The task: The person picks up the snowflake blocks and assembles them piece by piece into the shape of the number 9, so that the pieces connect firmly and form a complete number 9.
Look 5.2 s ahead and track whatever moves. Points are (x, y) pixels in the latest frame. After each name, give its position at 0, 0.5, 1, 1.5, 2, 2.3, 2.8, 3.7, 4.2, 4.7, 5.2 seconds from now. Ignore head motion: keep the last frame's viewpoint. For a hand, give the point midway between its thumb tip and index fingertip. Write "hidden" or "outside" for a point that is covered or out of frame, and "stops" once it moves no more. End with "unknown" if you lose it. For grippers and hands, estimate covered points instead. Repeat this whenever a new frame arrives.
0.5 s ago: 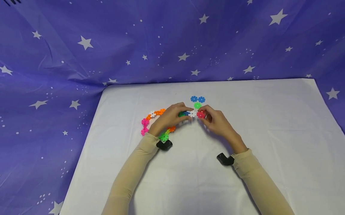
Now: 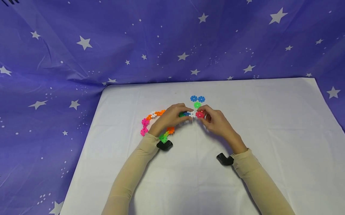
pink snowflake block: (199, 114) (198, 115) (199, 117) (198, 119) (199, 119) (199, 120) (198, 119) (193, 119) stops
red snowflake block: (200, 108) (200, 108) (200, 108) (200, 108) (200, 108) (200, 108) (200, 108) (202, 112) (204, 118) (199, 122) (199, 121)

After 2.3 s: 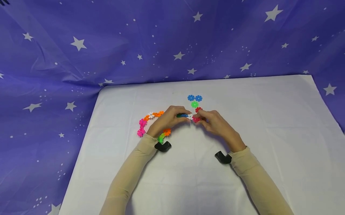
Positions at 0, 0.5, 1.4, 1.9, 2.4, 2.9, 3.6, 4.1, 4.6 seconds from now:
white snowflake block: (190, 116) (190, 116) (186, 116) hidden hidden hidden hidden (183, 118) (182, 118)
pink snowflake block: (196, 119) (195, 119) (190, 118) (190, 119) (190, 118) (190, 118) (190, 116) (187, 118) (186, 120)
red snowflake block: (198, 110) (198, 110) (200, 112) (202, 117) (196, 121) (196, 120) (195, 118) (192, 120) (190, 124)
left hand: (191, 118) (191, 118) (187, 118) (189, 118) (188, 117) (189, 117) (189, 116) (177, 114) (163, 125)
right hand: (197, 122) (194, 122) (201, 113) (200, 118) (196, 121) (195, 120) (194, 120) (192, 122) (193, 123)

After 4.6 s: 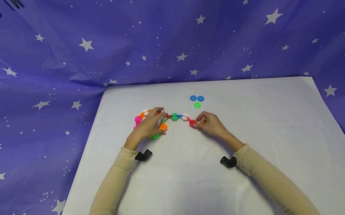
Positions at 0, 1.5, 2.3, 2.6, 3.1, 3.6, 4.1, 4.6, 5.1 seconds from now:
red snowflake block: (192, 123) (189, 124) (188, 123) (189, 123) (189, 122) (189, 122) (186, 118) stops
green snowflake block: (197, 105) (206, 109) (196, 125) (196, 125) (196, 127) (196, 127) (192, 123) stops
blue snowflake block: (201, 99) (201, 99) (201, 99) (201, 99) (201, 99) (201, 99) (202, 100) (202, 100) (203, 110)
left hand: (166, 124) (187, 122) (189, 125) (189, 124) (190, 125) (190, 124) (187, 120) (187, 120) (190, 121)
right hand: (196, 123) (205, 112) (195, 127) (194, 127) (195, 130) (195, 130) (202, 103) (203, 101) (204, 110)

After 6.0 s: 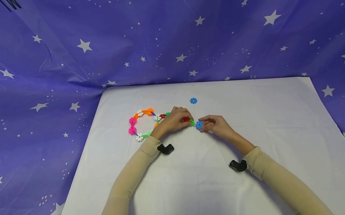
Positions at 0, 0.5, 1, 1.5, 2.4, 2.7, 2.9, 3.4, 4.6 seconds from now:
blue snowflake block: (194, 100) (194, 100) (194, 100) (194, 100) (194, 100) (194, 100) (193, 100) (197, 107) (205, 123)
right hand: (200, 124) (200, 125) (198, 125) (196, 124) (199, 108) (195, 99) (193, 100) (198, 104) (202, 124)

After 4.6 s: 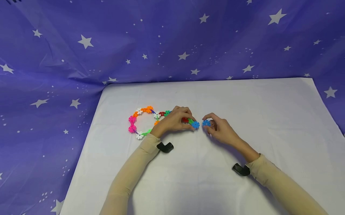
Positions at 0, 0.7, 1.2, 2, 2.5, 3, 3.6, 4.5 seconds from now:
multicolored snowflake block assembly: (157, 116) (157, 117) (157, 117) (157, 118) (158, 118) (158, 117) (175, 114) (195, 122)
white snowflake block: hidden hidden hidden hidden (178, 116) (178, 116) (192, 124) (200, 143)
pink snowflake block: hidden hidden hidden hidden (182, 118) (182, 118) (192, 129) (196, 146)
red snowflake block: (185, 120) (185, 120) (185, 121) (186, 121) (187, 122) (187, 122) (193, 135) (192, 151)
green snowflake block: (191, 122) (190, 121) (191, 122) (191, 122) (191, 126) (191, 125) (194, 141) (188, 156)
blue snowflake block: (196, 125) (195, 124) (196, 125) (196, 125) (195, 129) (195, 129) (194, 147) (184, 160)
blue snowflake block: (206, 123) (202, 126) (202, 127) (202, 128) (201, 133) (199, 143) (196, 155) (179, 167)
left hand: (194, 127) (194, 127) (195, 127) (195, 127) (147, 117) (137, 127) (149, 111) (174, 128)
right hand: (203, 124) (199, 129) (199, 130) (198, 130) (199, 133) (193, 131) (194, 148) (201, 121)

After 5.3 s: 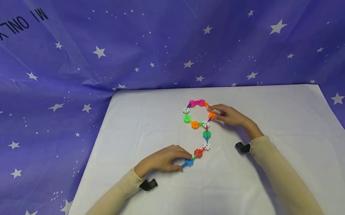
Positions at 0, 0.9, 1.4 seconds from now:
left hand: (187, 165) (188, 172) (189, 172)

